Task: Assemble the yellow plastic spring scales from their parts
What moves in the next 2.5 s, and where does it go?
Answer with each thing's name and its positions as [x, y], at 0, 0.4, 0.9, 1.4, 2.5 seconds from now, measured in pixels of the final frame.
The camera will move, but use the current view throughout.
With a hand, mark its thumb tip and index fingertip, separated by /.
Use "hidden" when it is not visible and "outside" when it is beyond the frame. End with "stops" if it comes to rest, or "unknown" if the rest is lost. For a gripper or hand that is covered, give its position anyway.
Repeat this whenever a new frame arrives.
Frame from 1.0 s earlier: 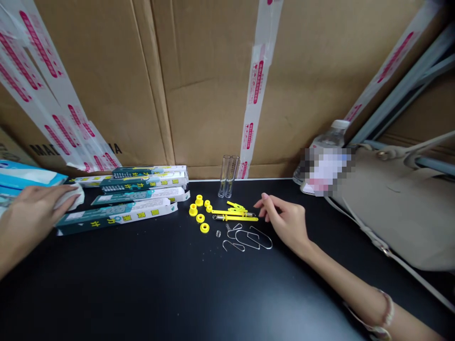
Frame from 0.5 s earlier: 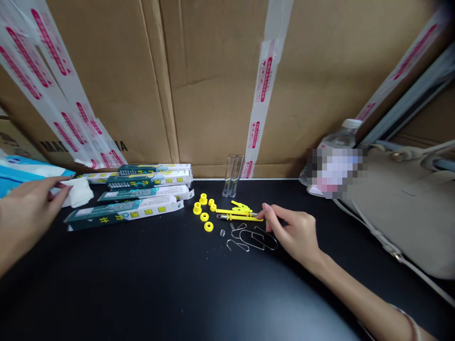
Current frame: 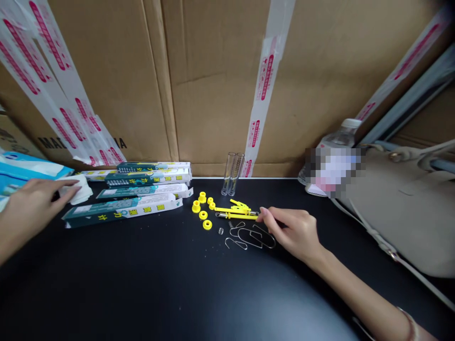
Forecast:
white wipe: [78, 189] [76, 184] [81, 185] [78, 186] [68, 189]
yellow rod with spring: [239, 216] [239, 216] [239, 216] [239, 216] [227, 215]
left hand: [79, 190]/[77, 183] [85, 190]/[80, 185] [82, 190]/[83, 184] [90, 188]/[85, 193] [171, 265]/[176, 219]
right hand: [262, 211]/[261, 225] [263, 210]/[264, 225] [264, 209]/[271, 227] [263, 212]/[269, 229] [221, 232]/[205, 223]

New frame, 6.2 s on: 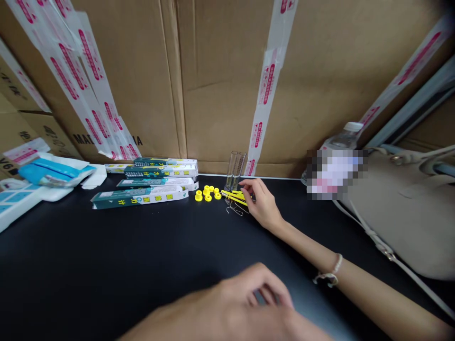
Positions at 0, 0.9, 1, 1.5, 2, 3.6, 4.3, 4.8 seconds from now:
yellow rod with spring: [237, 200] [239, 200] [238, 199] [234, 200] [230, 198] [236, 213] stops
yellow rod with spring: [235, 194] [233, 193] [233, 193] [232, 192] [228, 193] [230, 204] stops
right hand: [239, 192]/[238, 182] [240, 199]/[237, 199] [239, 200]/[237, 200] [241, 194]/[238, 187] [238, 199]/[231, 192] [228, 240]/[248, 260] [226, 254]/[236, 270] unknown

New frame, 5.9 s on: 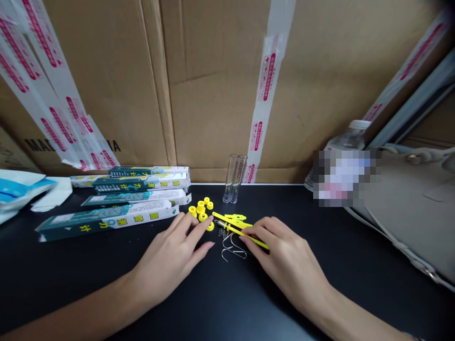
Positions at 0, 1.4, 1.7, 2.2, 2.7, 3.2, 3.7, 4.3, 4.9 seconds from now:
yellow rod with spring: [243, 235] [249, 240] [246, 245] [245, 248] [239, 252] [241, 251] [241, 253] [243, 247] [236, 247]
yellow ring cap: [210, 226] [211, 244] [211, 249] [209, 249] [216, 255] [213, 254] [212, 253] [214, 251] [213, 263]
left hand: [209, 241]/[213, 223] [210, 249]/[217, 237] [215, 256]/[212, 245] [214, 260]/[214, 247] [219, 264]/[221, 253] [211, 259]/[213, 256] [214, 257]/[214, 253] [218, 260]/[218, 248] [222, 277]/[212, 265]
right hand: [247, 235]/[245, 236] [236, 248]/[230, 242] [231, 252]/[229, 244] [231, 253]/[227, 248] [226, 257]/[220, 256] [231, 252]/[231, 255] [233, 253]/[235, 258] [233, 248]/[231, 250] [229, 247]/[223, 248]

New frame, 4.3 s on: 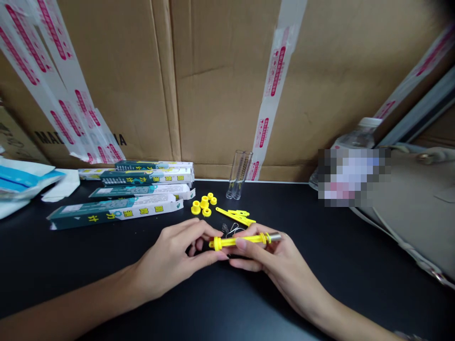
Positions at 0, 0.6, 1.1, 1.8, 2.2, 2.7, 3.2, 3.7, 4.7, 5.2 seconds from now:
yellow rod with spring: [246, 241] [239, 240] [252, 254] [266, 239] [263, 241] [260, 241] [251, 242] [247, 244] [249, 237] [241, 245]
yellow ring cap: [218, 243] [216, 255] [217, 246] [209, 239] [211, 241] [213, 244] [214, 247] [215, 258] [217, 245] [216, 253]
left hand: [221, 252]/[221, 240] [225, 268]/[216, 257] [221, 253]/[211, 250] [218, 250]/[197, 235] [223, 260]/[205, 238] [224, 262]/[205, 242] [223, 260]/[210, 250] [221, 272]/[212, 264] [223, 256]/[222, 246] [222, 265]/[219, 252]
right hand: [237, 240]/[234, 243] [233, 240]/[227, 241] [238, 254]/[231, 248] [254, 242]/[245, 240] [250, 243]/[245, 240] [248, 245]/[242, 241] [237, 247]/[231, 247] [233, 249]/[230, 249] [239, 238]/[236, 239] [229, 253]/[227, 250]

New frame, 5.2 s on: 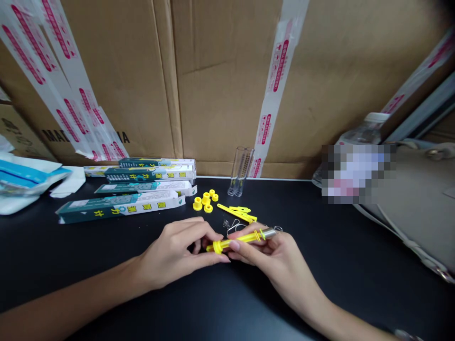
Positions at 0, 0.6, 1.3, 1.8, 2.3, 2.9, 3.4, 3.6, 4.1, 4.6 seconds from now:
yellow rod with spring: [242, 240] [240, 231] [234, 242] [202, 201] [191, 205] [194, 213] [200, 219] [200, 219] [197, 219] [196, 219]
yellow ring cap: [218, 247] [223, 240] [218, 259] [205, 221] [205, 219] [211, 224] [213, 234] stops
metal S-hook: hidden hidden hidden [237, 242] [232, 242] [244, 239] [227, 238] [227, 241] [227, 243] [225, 244]
left hand: [223, 259]/[220, 246] [224, 249]/[224, 240] [222, 264]/[217, 267] [217, 224]/[213, 221] [218, 218]/[211, 216] [213, 217]/[218, 222] [220, 227]/[215, 230] [220, 226]/[215, 229] [218, 226]/[213, 231] [217, 224]/[211, 229]
right hand: [230, 246]/[228, 244] [238, 227]/[229, 231] [224, 250]/[223, 252] [250, 229]/[243, 230] [241, 244]/[235, 246] [247, 240]/[244, 245] [233, 244]/[231, 248] [231, 247]/[230, 249] [229, 250]/[228, 256] [230, 249]/[227, 251]

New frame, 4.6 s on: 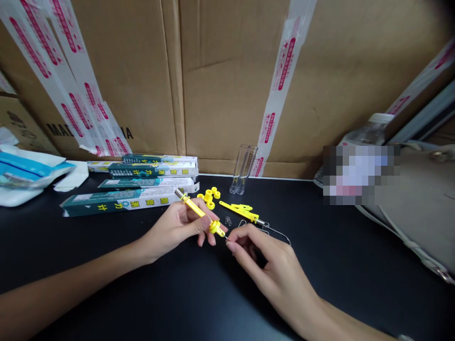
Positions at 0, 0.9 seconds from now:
yellow rod with spring: [200, 213] [204, 224]
yellow ring cap: [214, 227] [220, 240]
left hand: [221, 218]/[214, 224] [227, 234]/[213, 238]

